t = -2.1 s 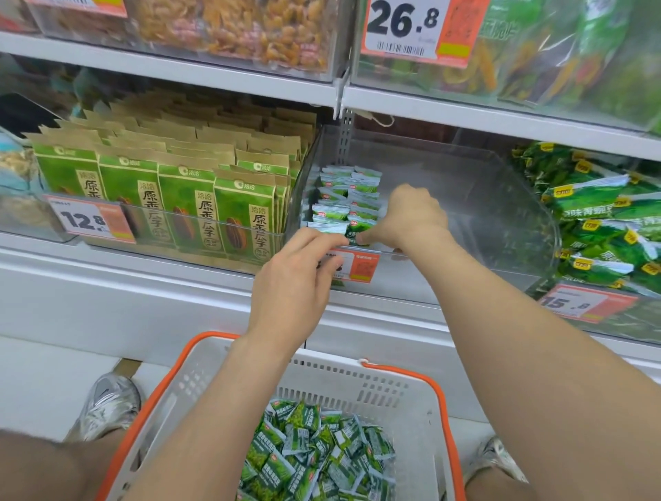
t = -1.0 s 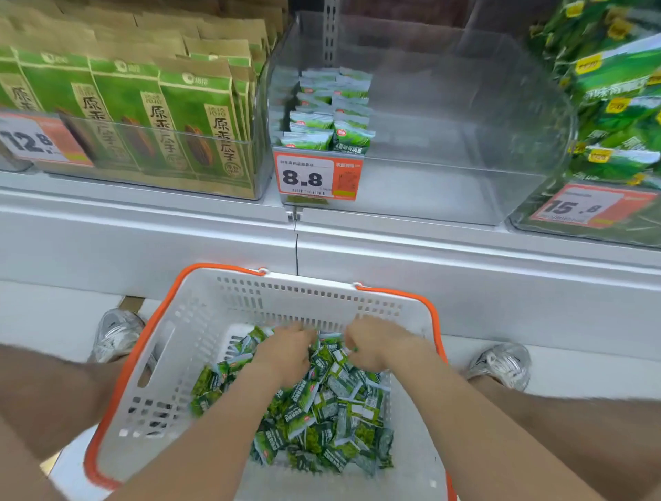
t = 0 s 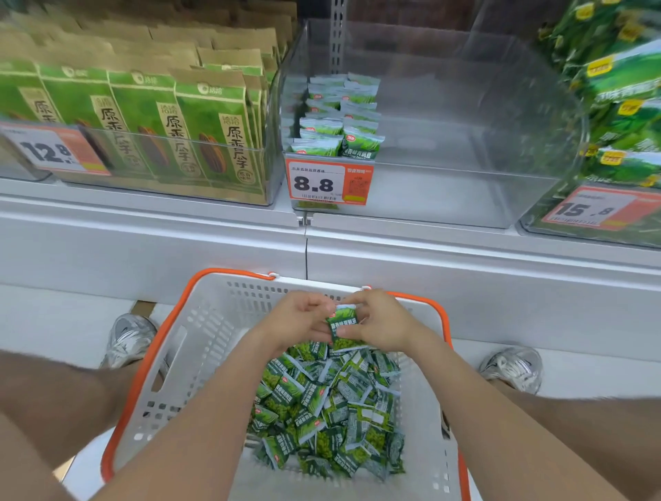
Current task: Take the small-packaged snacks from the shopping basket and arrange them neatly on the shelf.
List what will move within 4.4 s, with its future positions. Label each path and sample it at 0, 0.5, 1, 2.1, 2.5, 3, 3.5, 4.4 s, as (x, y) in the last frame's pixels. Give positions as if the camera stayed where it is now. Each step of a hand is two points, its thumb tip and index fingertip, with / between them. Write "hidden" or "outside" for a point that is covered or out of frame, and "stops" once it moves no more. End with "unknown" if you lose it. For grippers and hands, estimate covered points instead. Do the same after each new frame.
small green pea snack packet: (344, 323) (321, 236) (375, 135) (362, 142) (362, 142) (362, 142) (362, 142) hidden
small green pea snack packet: hidden hidden hidden hidden hidden hidden (321, 325) (379, 149)
left hand: (335, 310)/(340, 314) (286, 207)/(302, 229) (323, 165)/(333, 150) (314, 223)/(312, 208) (282, 348)/(288, 341) (282, 367)/(274, 359) (322, 329)/(317, 319) (303, 165)/(308, 178)
right hand: (336, 334)/(339, 311) (309, 240)/(327, 229) (359, 138)/(385, 122) (341, 192)/(326, 180) (360, 354)/(339, 348) (362, 367)/(340, 364) (329, 336)/(331, 303) (371, 148)/(379, 128)

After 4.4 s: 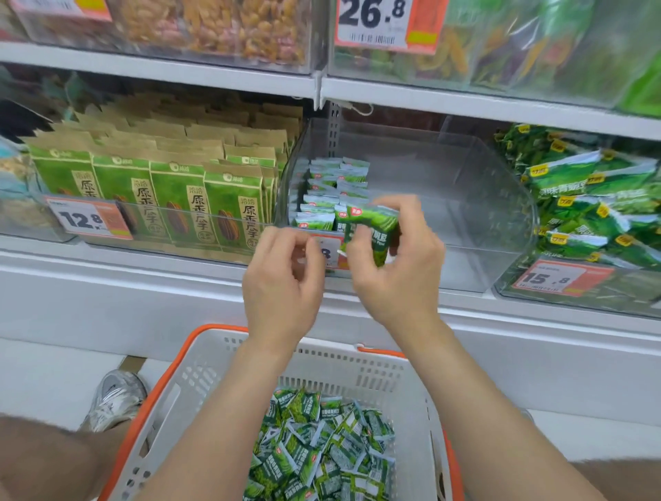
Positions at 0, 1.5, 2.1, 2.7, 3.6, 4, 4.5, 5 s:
small green pea snack packet: (370, 231) (349, 219) stops
small green pea snack packet: hidden hidden hidden (320, 387) (350, 295) (371, 211) (363, 250) (356, 267)
left hand: (307, 240)/(310, 250) (313, 344)/(314, 340) (293, 427)/(309, 387) (316, 381)/(306, 385) (308, 251)/(317, 284) (323, 244)/(329, 230) (320, 240)/(325, 230) (319, 324)/(319, 317)
right hand: (363, 230)/(370, 216) (325, 347)/(326, 339) (357, 423)/(362, 427) (325, 397)/(334, 389) (348, 284)/(355, 297) (366, 204)/(371, 194) (361, 232)/(366, 226) (341, 300)/(346, 302)

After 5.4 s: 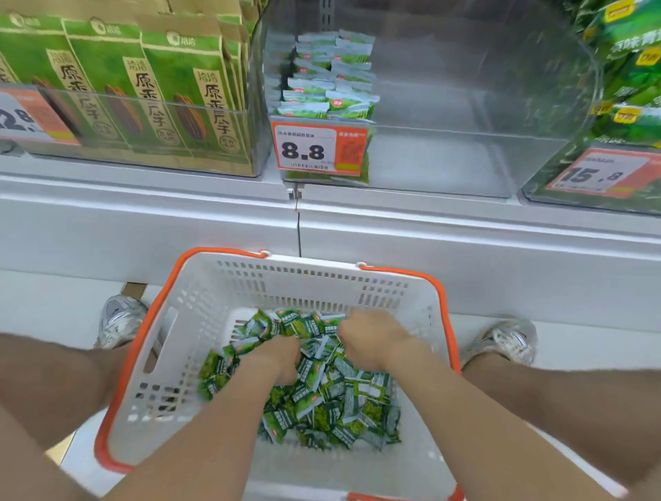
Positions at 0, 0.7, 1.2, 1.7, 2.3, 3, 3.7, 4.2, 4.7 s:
small green pea snack packet: hidden hidden (333, 310) (339, 250) (395, 95) (372, 144) (367, 147) (369, 154) (369, 154)
left hand: (285, 371)/(292, 363) (293, 372)/(291, 372) (323, 290)/(329, 294) (297, 172)/(306, 204) (322, 104)/(330, 114) (333, 122)/(338, 103) (302, 98)/(313, 102) (302, 101)/(330, 101) (331, 283)/(331, 289)
right hand: (355, 337)/(359, 344) (348, 355)/(350, 361) (330, 323)/(331, 303) (338, 270)/(354, 242) (386, 103)/(396, 73) (373, 127)/(380, 136) (357, 108)/(354, 114) (399, 67)/(374, 59) (365, 295)/(360, 300)

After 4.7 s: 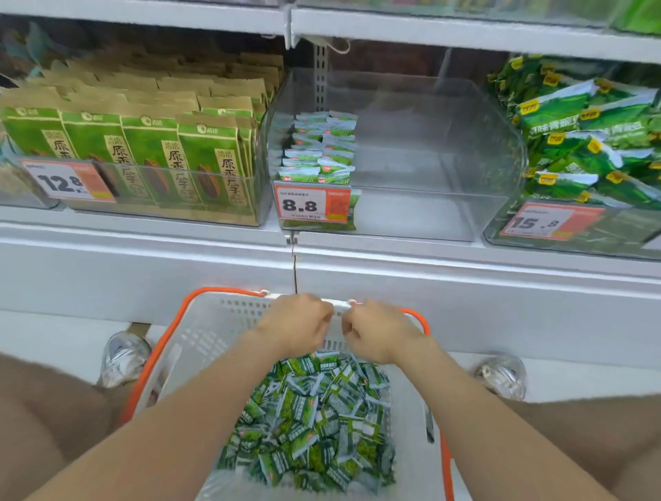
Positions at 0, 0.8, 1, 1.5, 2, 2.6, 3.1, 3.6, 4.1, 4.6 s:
small green pea snack packet: hidden hidden hidden (375, 340) (364, 305) (388, 217) (376, 138) (364, 138) stops
left hand: (323, 319)/(323, 324) (335, 383)/(346, 391) (349, 378)/(355, 379) (367, 328)/(370, 329) (364, 308)/(360, 306) (352, 208)/(347, 228) (357, 151)/(345, 166) (361, 174)/(363, 186) (358, 165)/(359, 170) (350, 212)/(348, 219)
right hand: (354, 329)/(350, 335) (389, 370)/(386, 377) (388, 375)/(374, 359) (374, 339)/(374, 320) (375, 294)/(371, 299) (403, 206)/(399, 206) (374, 123)/(386, 126) (384, 124)/(391, 110) (372, 149)/(372, 154) (380, 210)/(377, 216)

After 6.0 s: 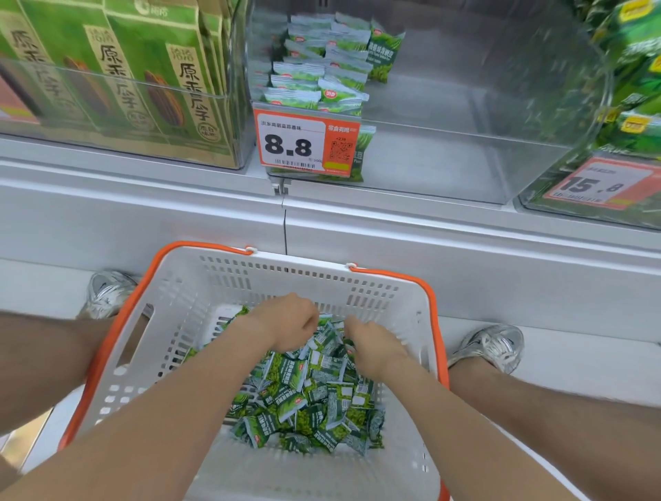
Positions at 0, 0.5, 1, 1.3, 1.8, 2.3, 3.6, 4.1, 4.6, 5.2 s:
small green pea snack packet: hidden (329, 300) (339, 272) (363, 210) (404, 53) (385, 64) (383, 59) stops
small green pea snack packet: hidden hidden hidden hidden hidden hidden hidden hidden (343, 302) (388, 204)
left hand: (309, 321)/(309, 331) (318, 332)/(316, 300) (324, 293)/(323, 280) (352, 236)/(343, 226) (373, 90)/(354, 103) (362, 91)/(340, 116) (332, 332)/(328, 333) (320, 378)/(318, 360) (346, 285)/(354, 296) (367, 224)/(359, 214)
right hand: (368, 354)/(352, 334) (331, 299)/(328, 290) (345, 263)/(339, 259) (362, 211)/(364, 207) (397, 37)/(428, 46) (395, 65)/(414, 40) (372, 329)/(370, 332) (375, 356)/(367, 358) (356, 303)/(348, 299) (391, 208)/(393, 219)

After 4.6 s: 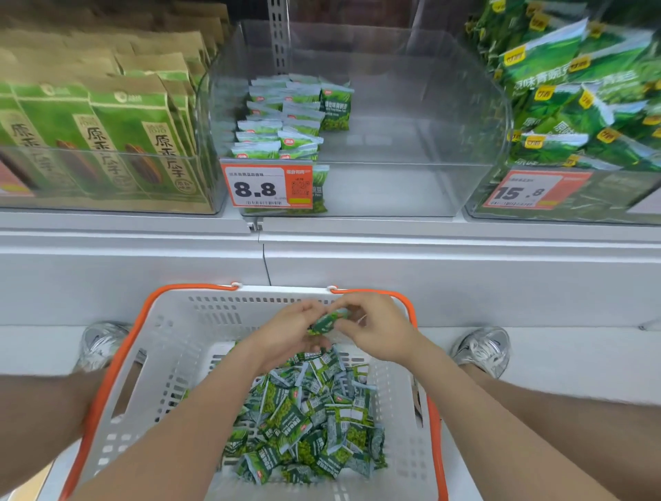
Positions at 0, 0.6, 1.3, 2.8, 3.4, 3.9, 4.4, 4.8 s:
small green pea snack packet: (326, 322) (348, 230) (347, 123) (338, 113) stops
small green pea snack packet: hidden hidden hidden hidden (313, 378) (321, 336) (356, 101) (347, 128)
left hand: (327, 306)/(337, 316) (331, 248)/(323, 240) (323, 142)/(321, 132) (294, 391)/(300, 389) (320, 405)/(295, 384) (327, 366)/(310, 346) (303, 167)/(307, 151) (320, 126)/(302, 132)
right hand: (338, 322)/(330, 319) (349, 231)/(353, 240) (348, 120)/(362, 116) (338, 363)/(335, 365) (322, 384)/(330, 368) (318, 334)/(318, 325) (364, 108)/(371, 86) (339, 122)/(363, 104)

